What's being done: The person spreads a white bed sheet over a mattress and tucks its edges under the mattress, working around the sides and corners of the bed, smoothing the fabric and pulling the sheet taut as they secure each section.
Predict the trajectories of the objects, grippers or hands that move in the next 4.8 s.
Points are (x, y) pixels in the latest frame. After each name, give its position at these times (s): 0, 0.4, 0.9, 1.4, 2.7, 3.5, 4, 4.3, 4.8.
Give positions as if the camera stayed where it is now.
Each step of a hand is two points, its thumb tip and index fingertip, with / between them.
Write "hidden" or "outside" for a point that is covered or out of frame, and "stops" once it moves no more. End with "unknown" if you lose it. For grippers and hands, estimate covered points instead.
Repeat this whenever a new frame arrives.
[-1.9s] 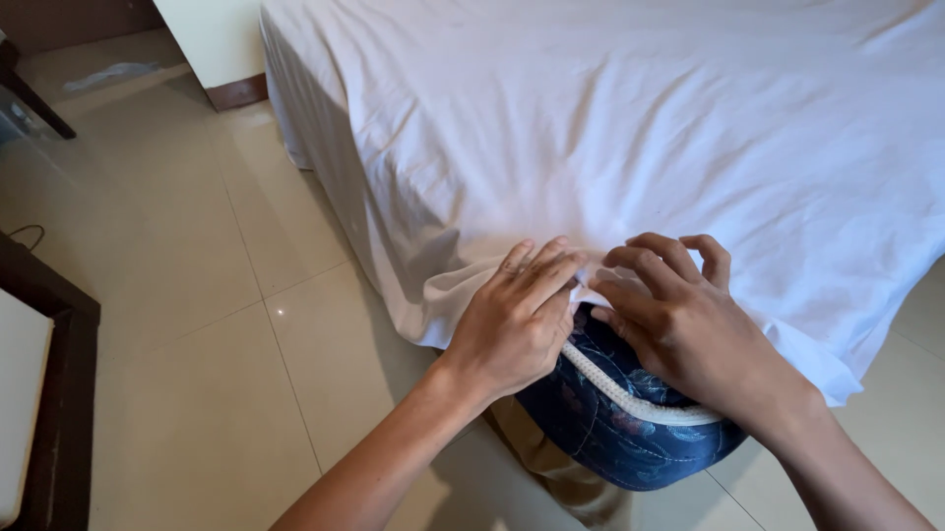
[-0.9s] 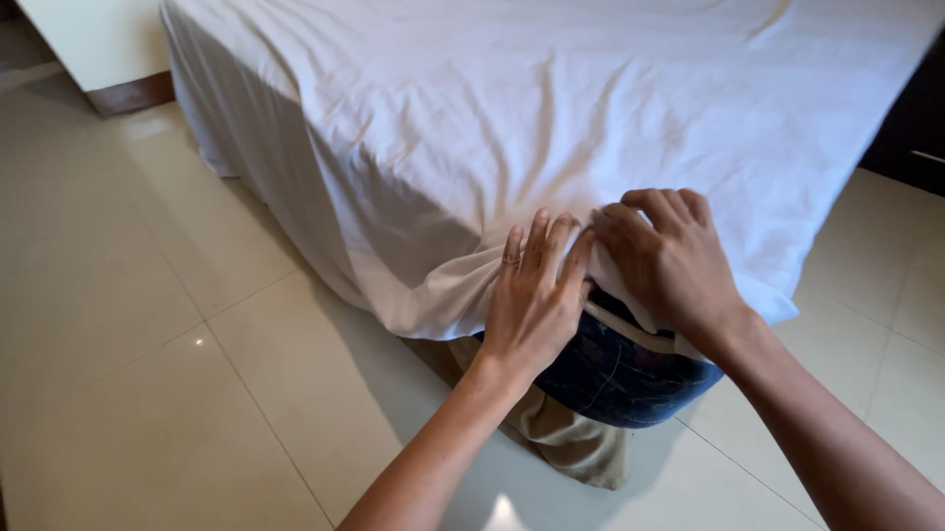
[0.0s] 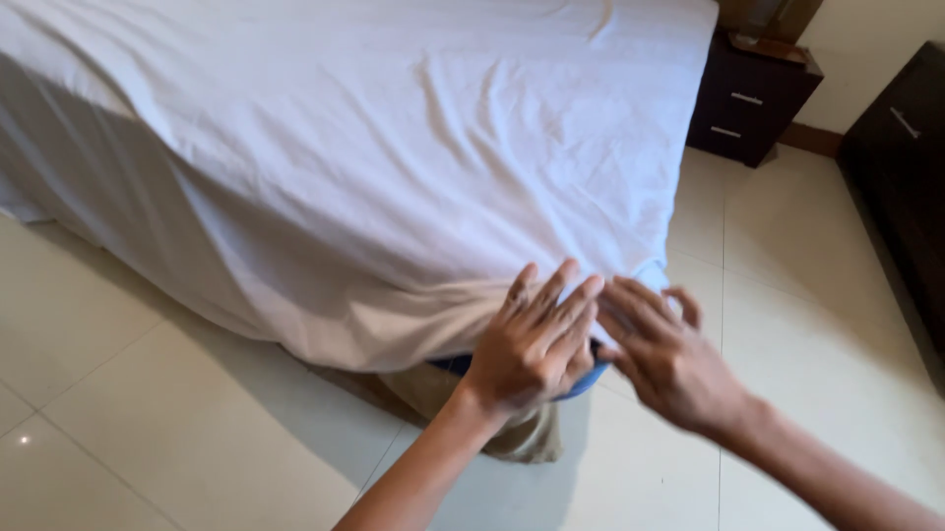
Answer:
white bed sheet: (384, 148) (515, 167) (554, 170) (545, 183) (551, 164) (522, 200) (529, 203) (536, 200) (537, 178)
left hand: (580, 324)/(585, 296) (671, 395)/(672, 376) (642, 363)/(645, 339) (629, 427)/(619, 393) (557, 349)/(561, 292) (520, 495)/(536, 431) (554, 449)/(573, 388) (547, 397)/(567, 350) (545, 341)/(513, 347)
right hand: (605, 351)/(598, 301) (685, 416)/(669, 373) (673, 391)/(661, 355) (650, 438)/(644, 416) (621, 324)/(619, 305) (630, 418)/(616, 401) (637, 415)/(644, 409) (654, 377)/(668, 355) (670, 314)/(679, 309)

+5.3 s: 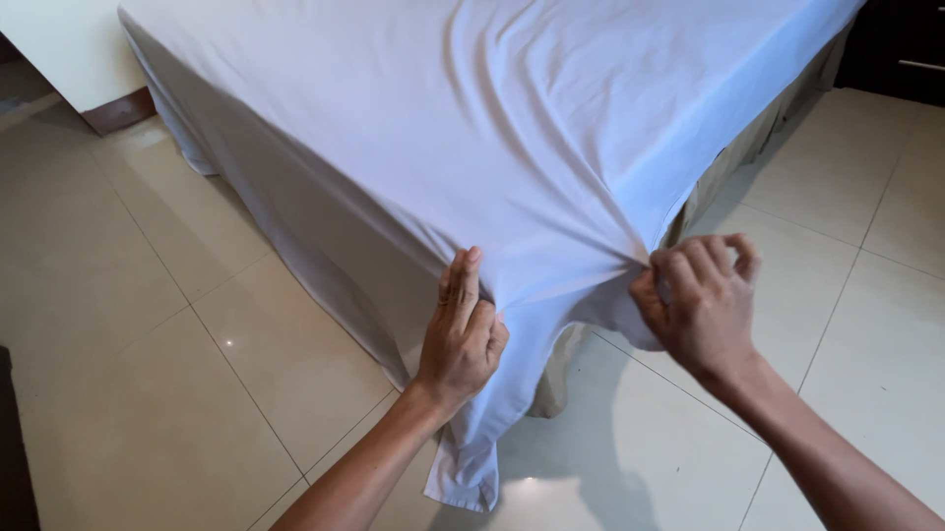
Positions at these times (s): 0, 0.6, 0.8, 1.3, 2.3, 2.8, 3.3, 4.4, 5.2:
white bed sheet: (443, 140) (476, 100) (465, 98) (498, 38) outside outside outside outside outside
left hand: (493, 308)/(483, 320) (570, 296)/(558, 273) (597, 253)/(579, 199) (635, 208)/(610, 150) (637, 173)/(632, 173) (667, 140)/(640, 94) (667, 112)/(653, 76) (737, 64)/(733, 61) (763, 86)/(747, 63)
right hand: (648, 270)/(655, 263) (660, 266)/(667, 267) (651, 259)/(656, 230) (635, 187)/(636, 154) (671, 177)/(659, 168) (676, 130)/(677, 95) (680, 108)/(671, 86) (749, 69)/(747, 61) (776, 53)/(775, 48)

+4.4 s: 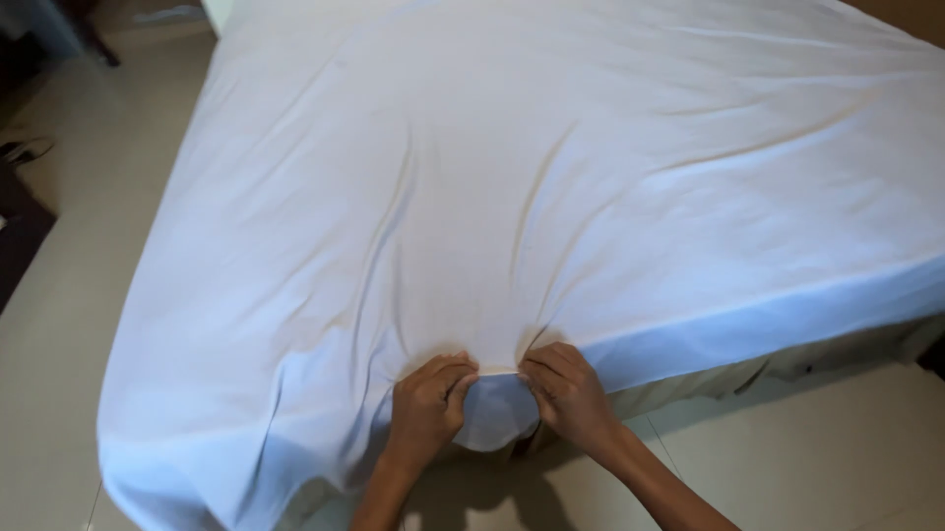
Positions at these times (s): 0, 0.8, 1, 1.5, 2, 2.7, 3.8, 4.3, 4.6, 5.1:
white bed sheet: (509, 199) (581, 197) (577, 192) (554, 180) (553, 175) (598, 141) (701, 136) (730, 137) (734, 138) (767, 134)
left hand: (477, 377)/(475, 372) (569, 395)/(558, 360) (554, 372)/(553, 365) (559, 361)/(553, 358) (596, 355)/(590, 309) (669, 303)/(664, 273) (734, 294)/(718, 269) (714, 283)/(710, 281) (716, 284)/(709, 283) (737, 263)/(731, 266)
right hand: (529, 378)/(526, 368) (628, 360)/(627, 353) (627, 349)/(628, 342) (625, 345)/(628, 338) (621, 343)/(624, 314) (695, 292)/(696, 270) (726, 275)/(729, 274) (743, 279)/(744, 274) (746, 277)/(752, 273) (775, 256)/(784, 252)

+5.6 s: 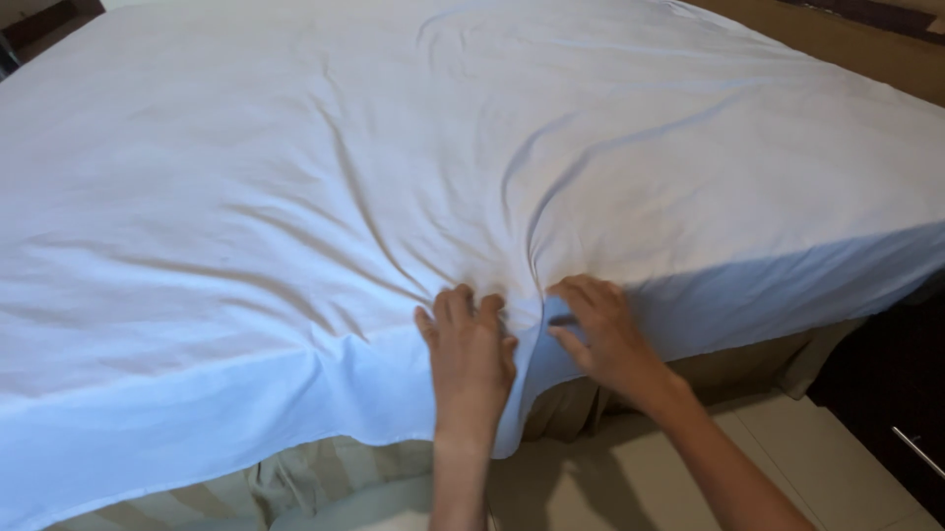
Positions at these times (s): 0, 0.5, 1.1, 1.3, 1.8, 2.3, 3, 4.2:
white bed sheet: (443, 184) (429, 190) (444, 185) (439, 181) (416, 189) (418, 177) (467, 174) (531, 181)
left hand: (508, 340)/(495, 312) (455, 328)/(466, 316) (390, 315)/(394, 318) (384, 314)/(386, 308) (496, 315)/(490, 305) (533, 302)/(538, 288) (552, 274)/(556, 273) (579, 281)/(559, 283)
right hand: (551, 332)/(550, 300) (530, 313)/(530, 303) (460, 311)/(462, 309) (465, 309)/(468, 308) (520, 309)/(522, 301) (570, 283)/(563, 271) (581, 280)/(579, 270) (643, 267)/(649, 270)

